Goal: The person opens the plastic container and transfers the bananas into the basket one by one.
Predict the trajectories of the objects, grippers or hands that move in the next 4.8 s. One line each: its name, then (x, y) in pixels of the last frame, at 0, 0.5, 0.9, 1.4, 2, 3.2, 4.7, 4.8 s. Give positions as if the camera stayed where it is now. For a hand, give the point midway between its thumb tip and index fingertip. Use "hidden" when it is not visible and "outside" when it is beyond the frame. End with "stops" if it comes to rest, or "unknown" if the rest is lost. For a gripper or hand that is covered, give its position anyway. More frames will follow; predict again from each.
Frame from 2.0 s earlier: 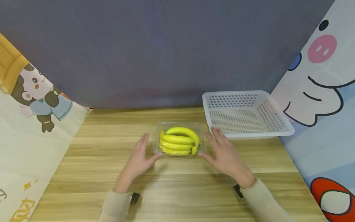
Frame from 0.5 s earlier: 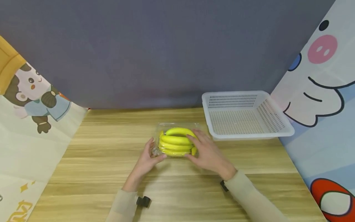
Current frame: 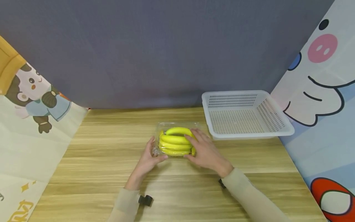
right hand: (186, 146) (186, 146) (186, 146) (186, 144) (186, 140) (188, 132) (194, 116) (194, 114)

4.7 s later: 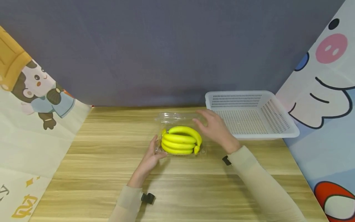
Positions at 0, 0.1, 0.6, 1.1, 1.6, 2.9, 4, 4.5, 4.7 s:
clear plastic clamshell container: (181, 134) (181, 134) (181, 133) (180, 132) (180, 130) (181, 125) stops
right hand: (196, 115) (197, 114) (201, 110) (204, 109) (207, 107) (201, 116) (187, 128) (184, 132) (183, 133)

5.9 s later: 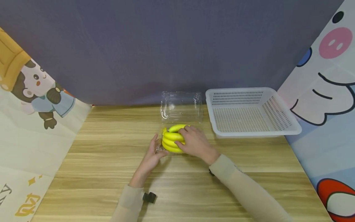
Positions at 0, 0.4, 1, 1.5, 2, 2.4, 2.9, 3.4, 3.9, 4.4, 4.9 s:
bunch of three yellow bananas: (178, 142) (178, 142) (178, 142) (178, 140) (178, 138) (178, 136) (180, 133) (182, 129) (188, 120) (197, 111) (206, 104)
right hand: (178, 139) (176, 139) (175, 139) (175, 139) (176, 139) (177, 136) (180, 134) (182, 128) (190, 119) (202, 110) (212, 104)

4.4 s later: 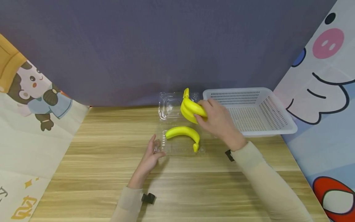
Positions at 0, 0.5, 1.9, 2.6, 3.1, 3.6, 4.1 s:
bunch of three yellow bananas: (195, 111) (203, 104) (222, 107) (222, 112) (223, 115) (222, 117) (223, 119)
right hand: (199, 111) (209, 104) (227, 104) (227, 110) (226, 109) (223, 112) (224, 115)

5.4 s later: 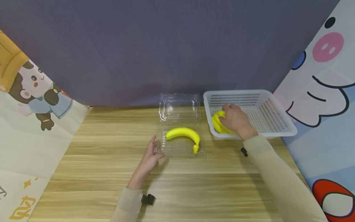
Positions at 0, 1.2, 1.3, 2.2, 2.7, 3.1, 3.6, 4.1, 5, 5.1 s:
right hand: (224, 114) (213, 117) (213, 117) (205, 120) (198, 122) (194, 124) (190, 127) (186, 130) (182, 133) (182, 134)

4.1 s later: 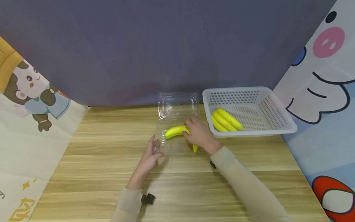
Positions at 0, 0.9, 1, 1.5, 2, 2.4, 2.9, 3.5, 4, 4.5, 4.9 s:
single curved yellow banana: (186, 131) (184, 132) (184, 132) (183, 133) (183, 133) (182, 132) (182, 130) (182, 128) (182, 127) (183, 122) (187, 119)
right hand: (185, 129) (182, 132) (181, 133) (181, 134) (182, 134) (182, 133) (182, 132) (181, 130) (182, 127) (185, 122) (188, 118)

